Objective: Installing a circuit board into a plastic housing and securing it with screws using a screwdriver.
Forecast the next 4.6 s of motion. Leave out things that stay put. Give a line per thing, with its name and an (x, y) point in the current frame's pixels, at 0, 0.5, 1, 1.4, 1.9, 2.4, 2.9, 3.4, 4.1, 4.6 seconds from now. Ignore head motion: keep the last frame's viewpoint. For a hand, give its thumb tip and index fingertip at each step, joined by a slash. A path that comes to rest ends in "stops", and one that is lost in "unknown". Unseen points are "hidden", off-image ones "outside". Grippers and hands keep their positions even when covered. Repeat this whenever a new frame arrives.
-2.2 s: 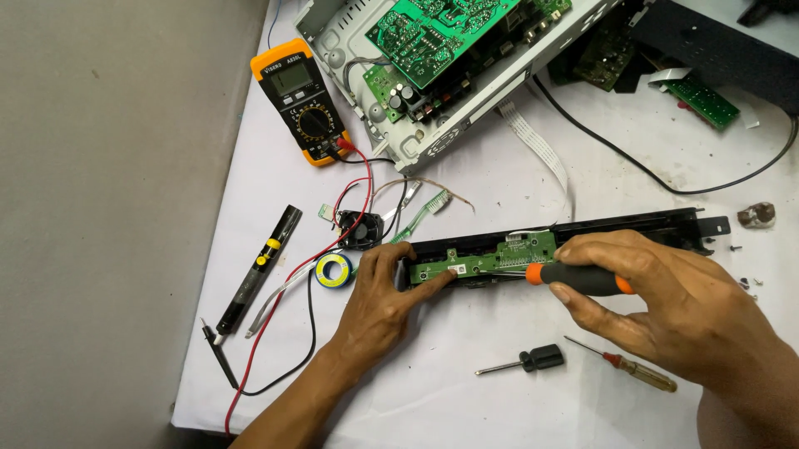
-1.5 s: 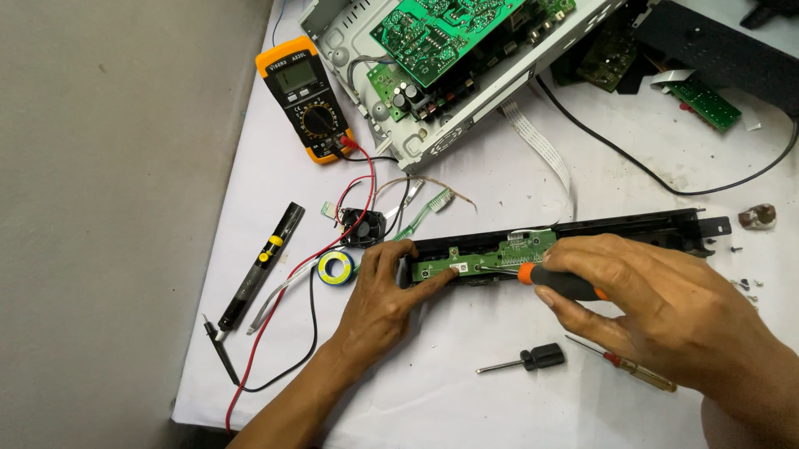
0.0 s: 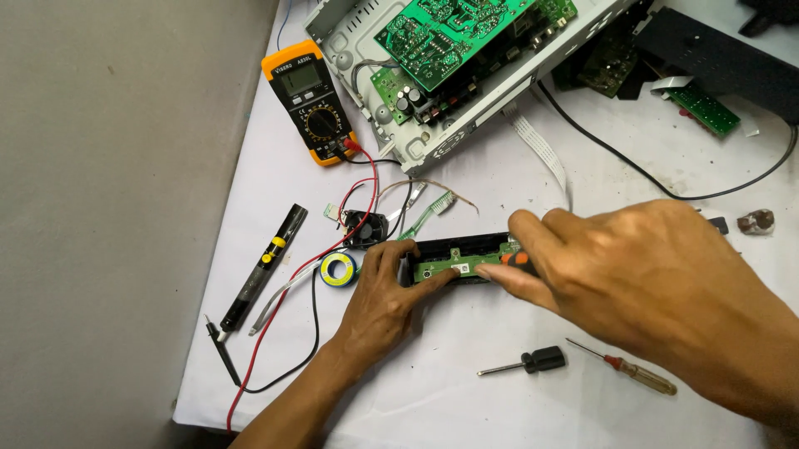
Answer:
orange and black screwdriver: (519, 261) (512, 276) (513, 273) (517, 283) (501, 280) (507, 276) (504, 276) (525, 284) (511, 271) (515, 280)
right hand: (494, 277)/(556, 260) (570, 300)/(520, 308) (519, 287)/(541, 288) (540, 306)/(519, 307) (545, 306)/(540, 314) (501, 294)/(559, 300) (542, 301)/(540, 296) (591, 310)/(525, 311) (521, 282)/(554, 284) (512, 301)/(529, 292)

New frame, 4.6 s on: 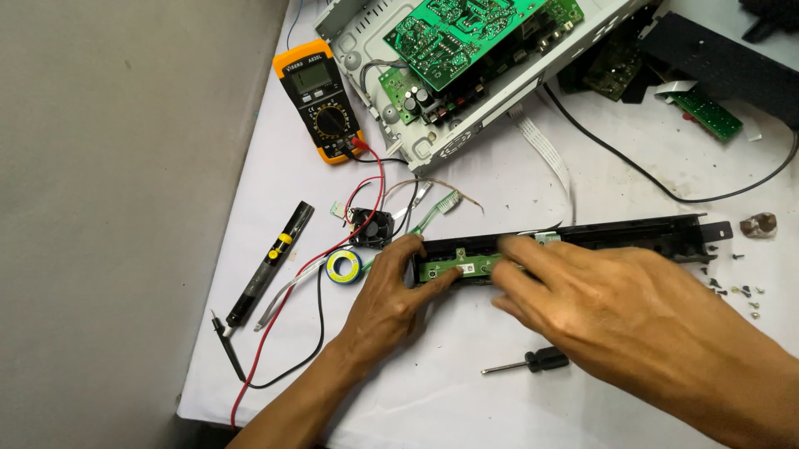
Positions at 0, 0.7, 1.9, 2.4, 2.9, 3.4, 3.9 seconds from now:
right hand: (516, 298)/(533, 289) (528, 312)/(569, 309) (550, 318)/(528, 285) (574, 310)/(536, 299) (569, 308)/(541, 305) (568, 309)/(533, 294) (561, 303)/(546, 298)

